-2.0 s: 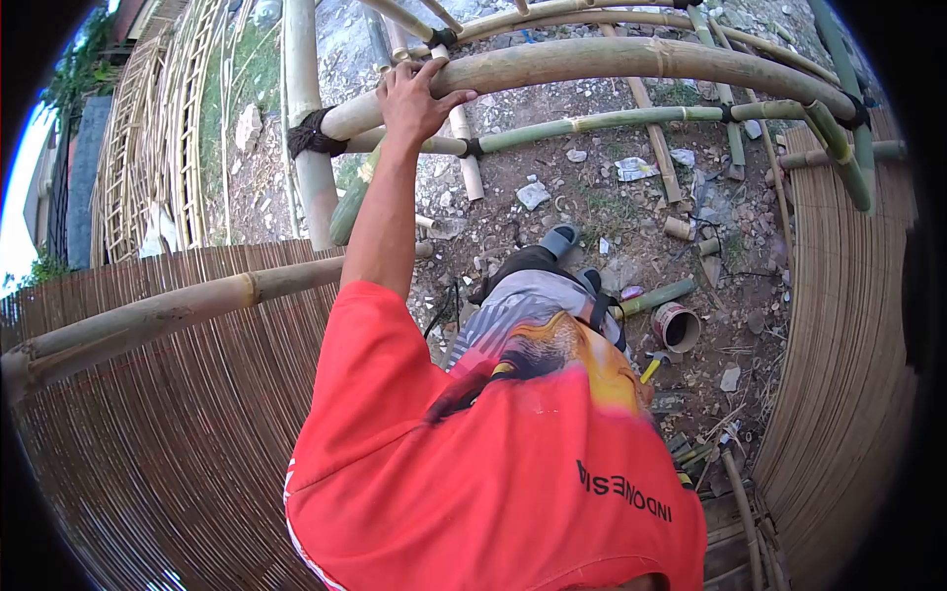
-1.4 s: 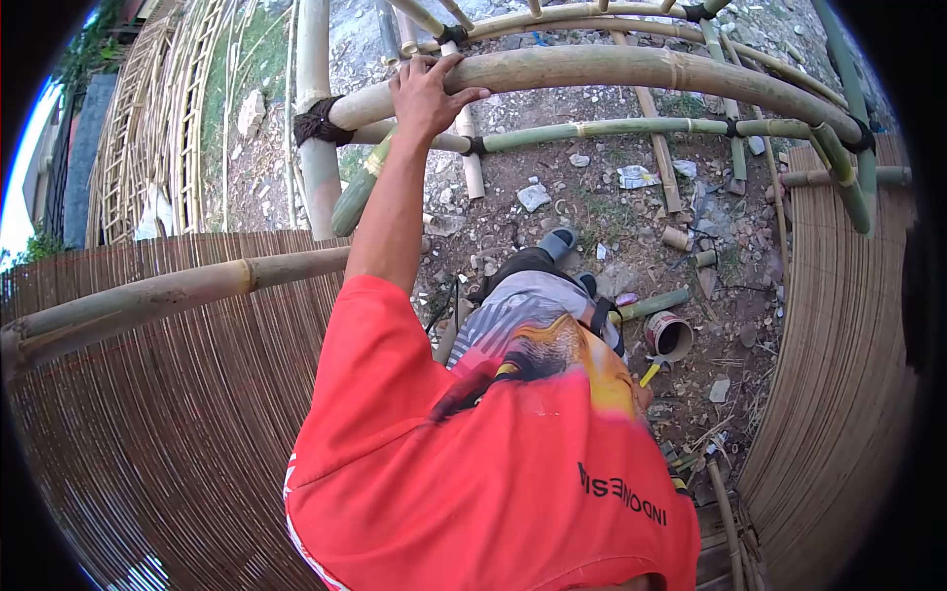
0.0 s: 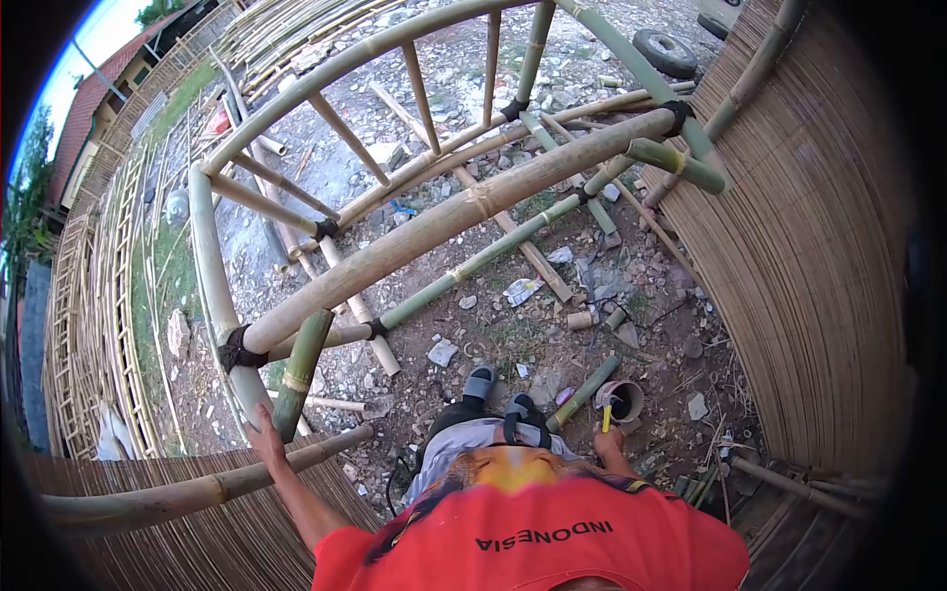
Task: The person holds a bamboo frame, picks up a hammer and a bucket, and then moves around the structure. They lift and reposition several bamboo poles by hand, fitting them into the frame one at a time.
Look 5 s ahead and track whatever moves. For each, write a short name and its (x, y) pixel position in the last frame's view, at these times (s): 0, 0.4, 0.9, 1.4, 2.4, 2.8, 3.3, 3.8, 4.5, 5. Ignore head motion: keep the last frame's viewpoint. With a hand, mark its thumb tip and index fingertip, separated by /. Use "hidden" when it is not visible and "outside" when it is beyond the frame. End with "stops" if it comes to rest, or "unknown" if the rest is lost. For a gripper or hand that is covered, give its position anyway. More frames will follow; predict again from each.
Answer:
yellow-handled hammer: (607, 415) (602, 419) (600, 417) (603, 426) (602, 429) (603, 434) (603, 433) (603, 430) (588, 455) (572, 494)
left hand: (259, 405)/(250, 418) (261, 406)/(246, 418) (261, 407)/(245, 417) (261, 406)/(246, 417) (264, 403)/(245, 417) (264, 403)/(248, 419) (264, 403)/(246, 417) (261, 403)/(247, 418) (249, 313)/(238, 322) (373, 231)/(345, 237)
right hand: (595, 429)/(601, 433) (589, 434)/(597, 436) (589, 430)/(595, 434) (590, 438)/(596, 443) (591, 441)/(595, 447) (591, 444)/(596, 449) (590, 446)/(596, 451) (591, 442)/(596, 447) (576, 462)/(575, 476) (564, 497)/(559, 508)

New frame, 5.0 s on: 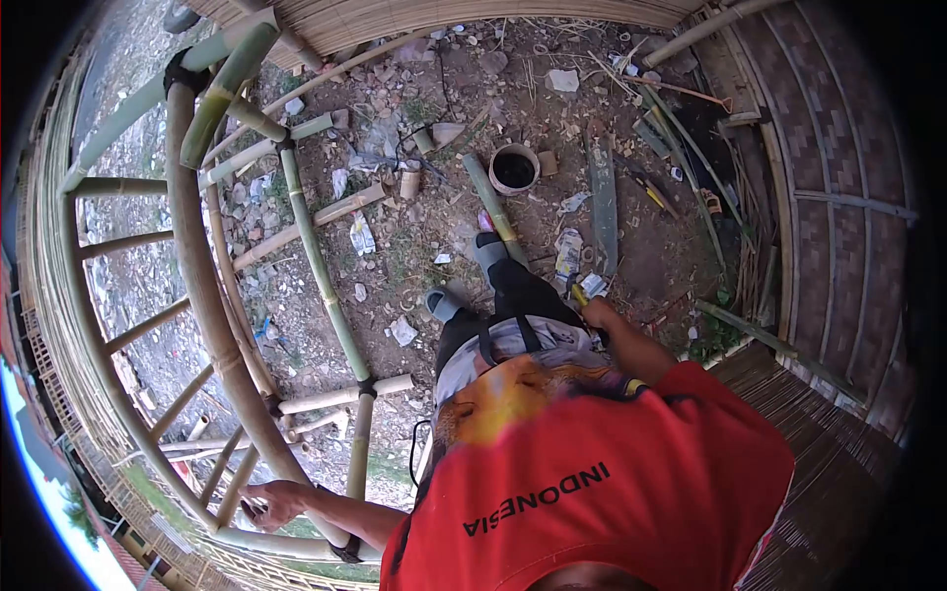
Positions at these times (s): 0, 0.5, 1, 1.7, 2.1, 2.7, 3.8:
lashed bamboo frame: (215, 325) (215, 325) (215, 325) (215, 325) (215, 325) (215, 325) (250, 343)
yellow-handled hammer: (579, 294) (530, 167) (527, 179) (560, 70) hidden hidden hidden
small white and red bucket: (513, 170) (513, 170) (513, 170) (566, 71) (577, 51) stops
left hand: (239, 489)/(246, 501) (333, 422)/(317, 437) (340, 418)/(314, 435) (370, 228)/(356, 230) (460, 182)/(445, 183) (359, 272)/(365, 291) (222, 416)/(224, 393)
right hand: (575, 307)/(587, 313) (530, 176)/(533, 187) (530, 179)/(535, 179) (580, 81)/(578, 83) (585, 56)/(582, 57) (508, 18)/(520, 16) (115, 381)/(107, 397)

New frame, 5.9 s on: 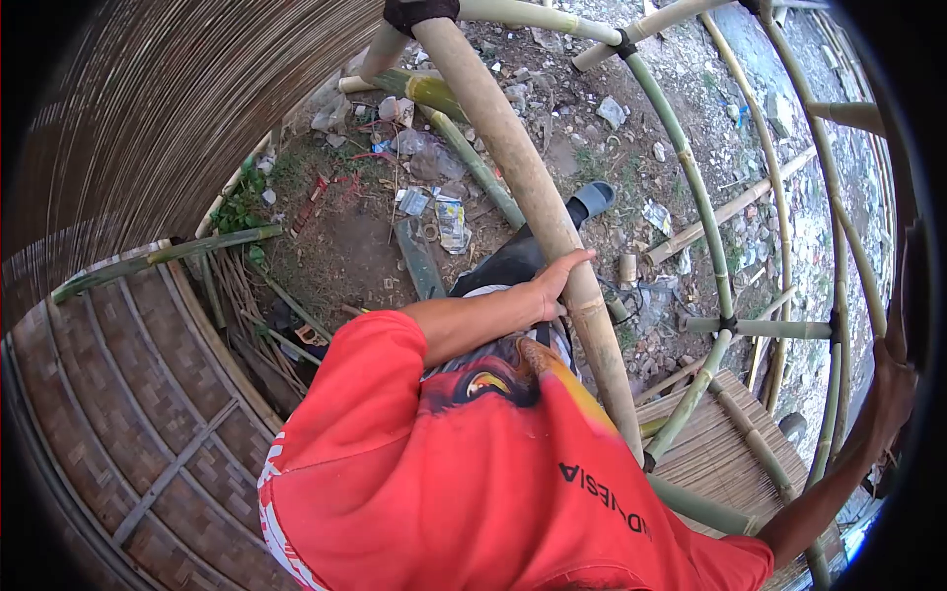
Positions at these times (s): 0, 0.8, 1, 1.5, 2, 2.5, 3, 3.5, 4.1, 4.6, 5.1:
lashed bamboo frame: (703, 251) (634, 234) (618, 213) (604, 259) (533, 247) (544, 237) (572, 249) (568, 226) (560, 202) (573, 195) (583, 205)
left hand: (593, 251)/(592, 266) (505, 271)/(503, 275) (495, 268)/(496, 276) (399, 264)/(473, 279) (375, 272)/(420, 289) (371, 268)/(414, 288) (354, 253)/(407, 272) (348, 248)/(380, 272) (244, 119)/(279, 112) (241, 113)/(283, 100) (247, 116)/(283, 110)

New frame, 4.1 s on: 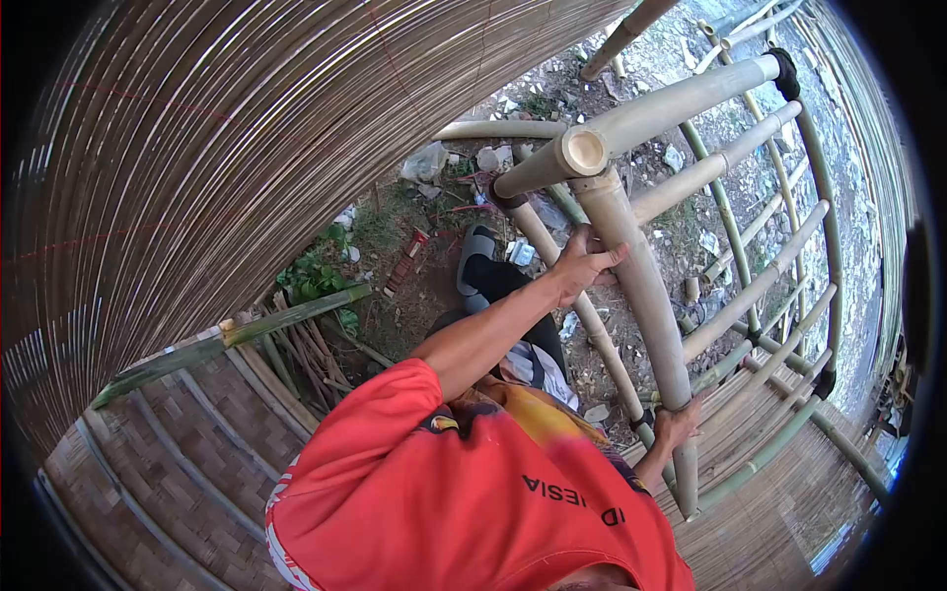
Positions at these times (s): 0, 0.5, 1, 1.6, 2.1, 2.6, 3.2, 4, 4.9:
lashed bamboo frame: (695, 266) (712, 243) (721, 249) (712, 238) (712, 245) (717, 245) (737, 261) (750, 326) (763, 314)
left hand: (626, 246)/(612, 228) (640, 246)/(627, 221) (641, 249)/(634, 235) (641, 241)/(633, 228) (641, 242)/(633, 226) (640, 238)/(631, 228) (644, 235)/(639, 242) (657, 236)/(638, 247) (655, 222)/(632, 220)
right hand: (664, 411)/(696, 391) (674, 403)/(697, 395) (676, 400)/(698, 391) (669, 395)/(696, 389) (671, 398)/(696, 389) (672, 401)/(696, 392) (675, 409)/(697, 396) (677, 415)/(697, 403) (701, 419)/(725, 407)

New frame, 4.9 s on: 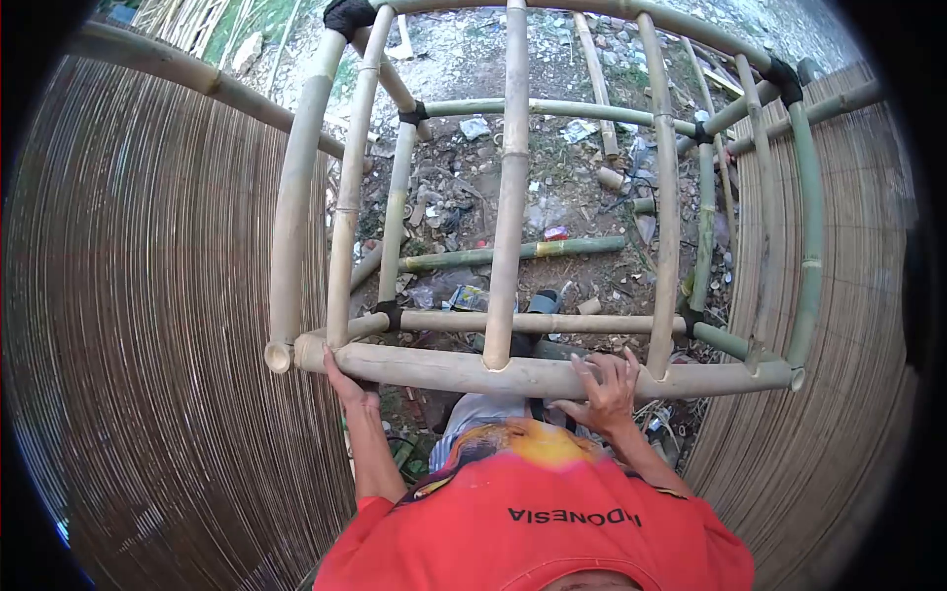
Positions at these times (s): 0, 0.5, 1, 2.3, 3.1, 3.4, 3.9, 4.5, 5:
lashed bamboo frame: (540, 214) (513, 187) (540, 198) (506, 214) (494, 210) (490, 218) (552, 201) (569, 207) (564, 200)
left hand: (322, 351)/(344, 340) (314, 348)/(340, 339) (322, 350)/(345, 343) (497, 321)/(483, 318) (487, 312)/(473, 313) (489, 305)/(475, 307) (485, 309)/(471, 315) stops
right hand: (576, 392)/(587, 359) (645, 233)/(654, 240) (648, 251)/(654, 256) (631, 257)/(638, 260) (614, 247)/(621, 248) (612, 236)/(617, 242) (614, 240)/(617, 248) (633, 284)/(644, 278) (621, 335)/(639, 332)

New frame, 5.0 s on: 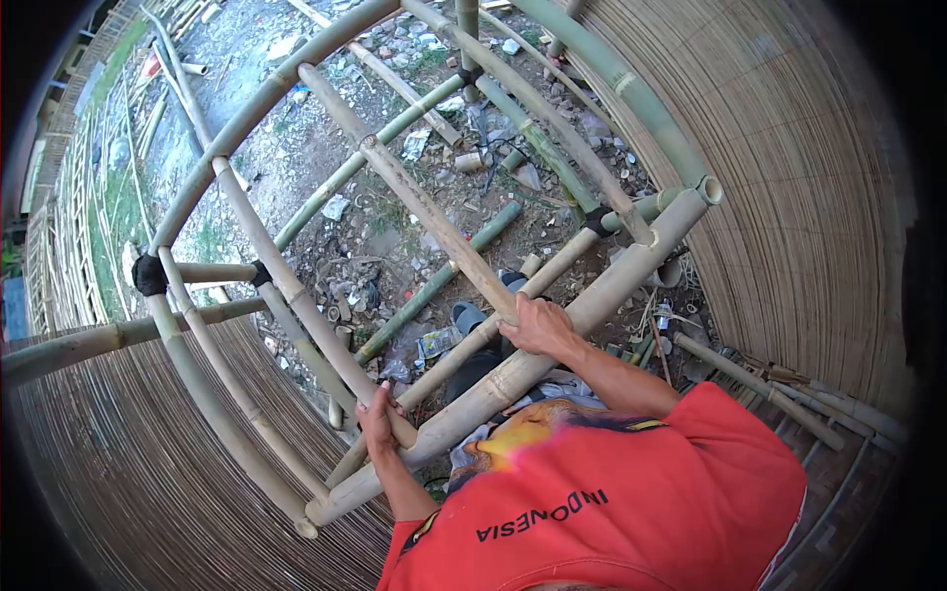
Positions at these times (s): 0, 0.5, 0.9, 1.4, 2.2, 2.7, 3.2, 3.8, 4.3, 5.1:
lashed bamboo frame: (377, 259) (352, 282) (351, 286) (348, 315) (374, 334) (340, 467) (324, 464) (324, 464) (325, 466) (328, 442)
left hand: (385, 383)/(382, 392) (375, 387)/(373, 394) (375, 388)/(370, 393) (377, 406)/(370, 409) (370, 540)/(379, 519) (353, 522)/(351, 493) (353, 528)/(351, 493) (353, 531)/(352, 496) (352, 532)/(351, 498) (356, 507)/(364, 488)
right hand: (504, 325)/(525, 306) (491, 326)/(514, 307) (486, 328)/(512, 311) (489, 332)/(508, 310) (492, 322)/(507, 295) (465, 452)/(440, 426) (472, 444)/(440, 423) (473, 445)/(443, 421) (475, 445)/(443, 424) (469, 454)/(442, 433)

